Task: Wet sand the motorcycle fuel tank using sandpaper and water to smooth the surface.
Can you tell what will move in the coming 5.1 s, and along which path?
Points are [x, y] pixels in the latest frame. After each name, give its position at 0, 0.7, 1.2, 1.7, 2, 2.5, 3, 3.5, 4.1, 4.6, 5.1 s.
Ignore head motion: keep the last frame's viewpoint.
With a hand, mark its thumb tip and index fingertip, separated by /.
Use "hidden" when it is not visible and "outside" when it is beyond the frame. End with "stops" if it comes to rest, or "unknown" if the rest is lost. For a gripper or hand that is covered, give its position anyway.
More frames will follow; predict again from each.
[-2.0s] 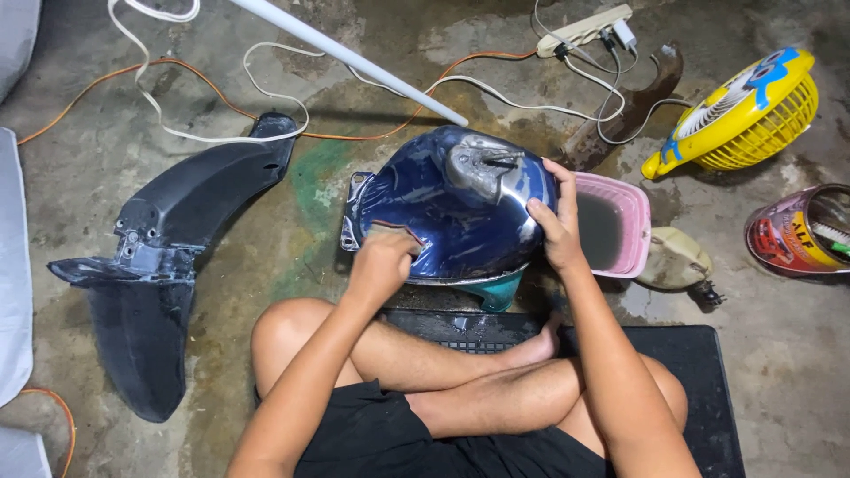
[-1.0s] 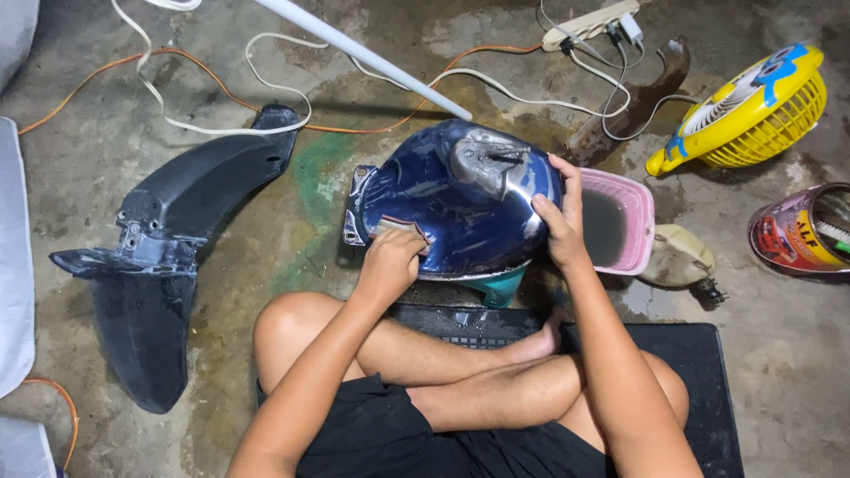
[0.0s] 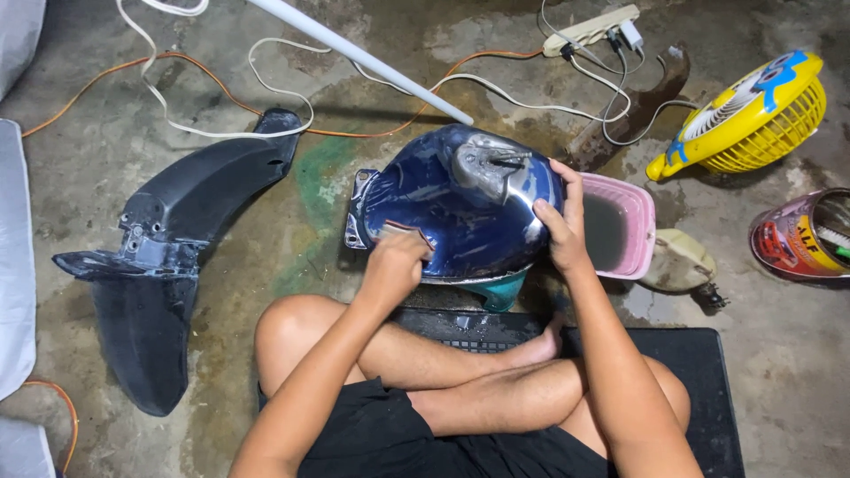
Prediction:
folded sandpaper piece: [405, 234] [397, 231] [392, 227] [396, 228] [395, 224] [389, 222] [360, 212] [365, 223] [399, 224] [389, 224] [396, 224]
left hand: [417, 255]/[429, 256] [403, 251]/[418, 246] [407, 246]/[415, 242] [417, 247]/[417, 248] [413, 242]/[414, 245] [409, 239]/[410, 240] [370, 227]/[382, 217] [376, 238]/[387, 229] [409, 244]/[419, 245] [400, 236]/[410, 241] [410, 238]/[417, 243]

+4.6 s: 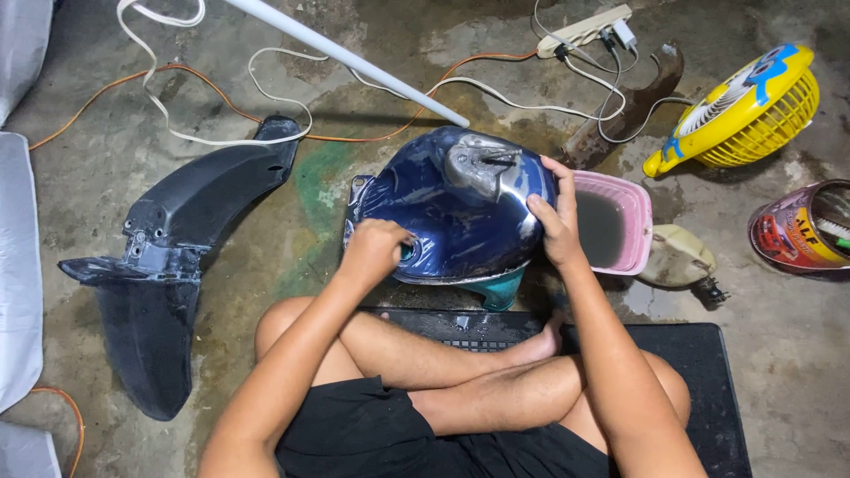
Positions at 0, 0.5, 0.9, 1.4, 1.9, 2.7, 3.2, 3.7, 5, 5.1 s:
left hand: [396, 239]/[407, 243] [407, 241]/[413, 245] [409, 247]/[418, 252] [410, 246]/[417, 253] [410, 250]/[419, 257] [406, 244]/[414, 251] [399, 246]/[409, 248] [400, 247]/[409, 250] [406, 259]/[415, 259] [400, 253]/[407, 256]

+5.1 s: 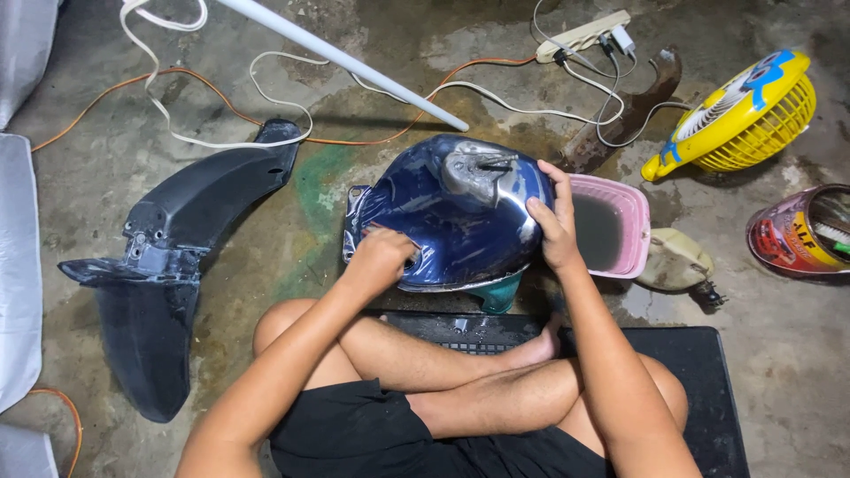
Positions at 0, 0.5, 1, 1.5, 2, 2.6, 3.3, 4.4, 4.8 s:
folded sandpaper piece: [392, 235] [395, 239] [399, 241] [398, 243] [397, 246] [413, 261] [419, 275] [415, 268] [417, 277]
left hand: [401, 256]/[408, 258] [402, 258]/[412, 260] [409, 266]/[419, 264] [408, 268]/[421, 265] [404, 271]/[421, 265] [462, 321]/[443, 262] [484, 338]/[447, 269] [471, 324]/[438, 260] [475, 326]/[439, 266]

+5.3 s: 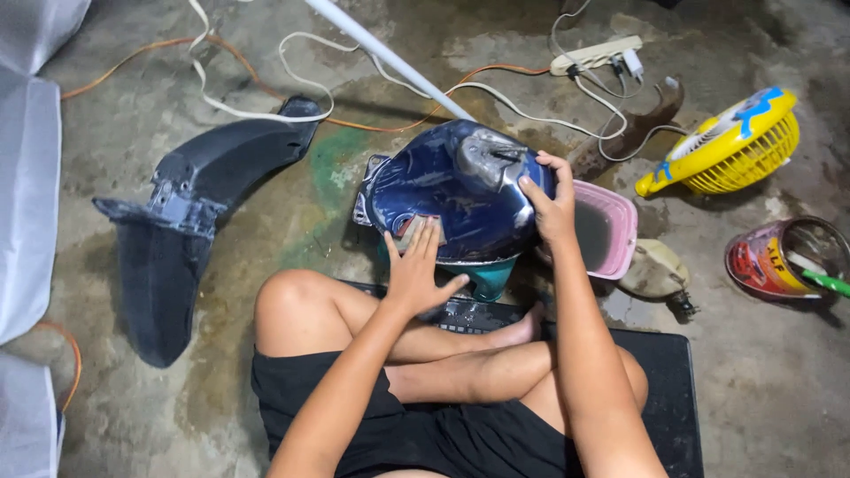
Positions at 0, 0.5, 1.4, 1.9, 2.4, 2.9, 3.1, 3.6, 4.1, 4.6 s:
folded sandpaper piece: [418, 232] [423, 248] [429, 233] [424, 243] [428, 232] [421, 244] [427, 221] [426, 235] [427, 213] [431, 225]
dark blue motorcycle fuel tank: [458, 194] [460, 188] [469, 182] [469, 181] [468, 182] [460, 182] [457, 184] [459, 186] [466, 179] [467, 178]
left hand: [468, 281]/[438, 226] [469, 303]/[443, 242] [478, 283]/[446, 225] [470, 293]/[445, 233] [468, 286]/[446, 225] [463, 300]/[443, 237] [476, 275]/[445, 212] [479, 292]/[444, 226] [476, 268]/[445, 207] [479, 284]/[449, 218]
right hand: [524, 179]/[539, 161] [532, 172]/[546, 151] [538, 170]/[554, 143] [539, 170]/[552, 143] [539, 172]/[552, 145] stops

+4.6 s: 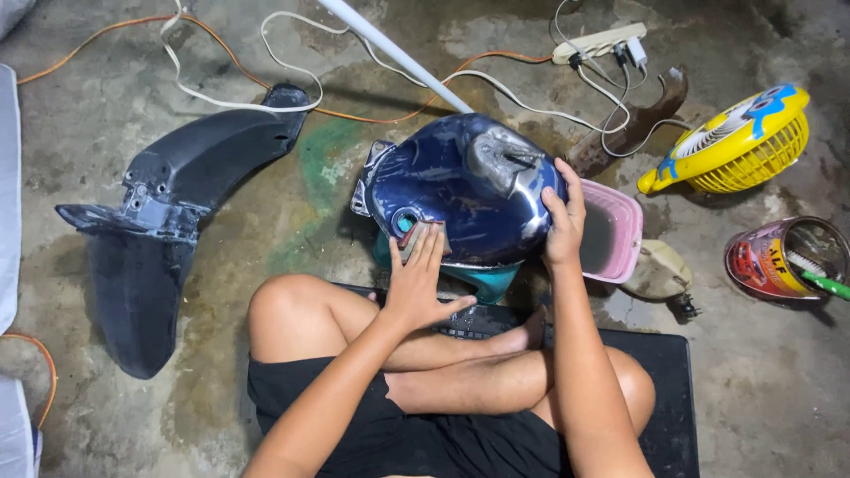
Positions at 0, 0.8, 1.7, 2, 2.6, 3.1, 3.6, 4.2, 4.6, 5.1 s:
left hand: [476, 303]/[443, 232] [482, 285]/[445, 220] [474, 304]/[440, 236] [477, 305]/[441, 238] [480, 303]/[440, 237] [493, 275]/[441, 221] [499, 268]/[442, 222] [468, 250]/[438, 228] [447, 244]/[430, 258] [437, 263]/[445, 226]

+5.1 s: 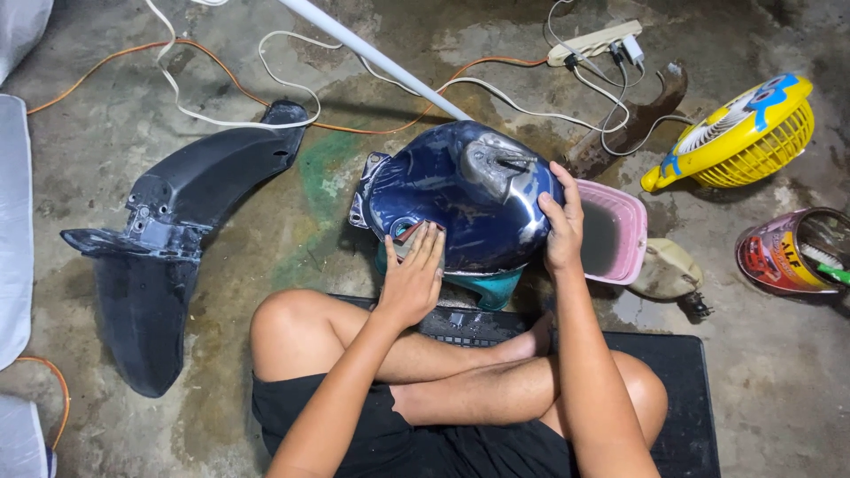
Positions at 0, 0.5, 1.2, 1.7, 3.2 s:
left hand: [437, 269]/[443, 233] [444, 274]/[435, 234] [429, 265]/[435, 248] [432, 262]/[434, 226] [429, 272]/[438, 233]

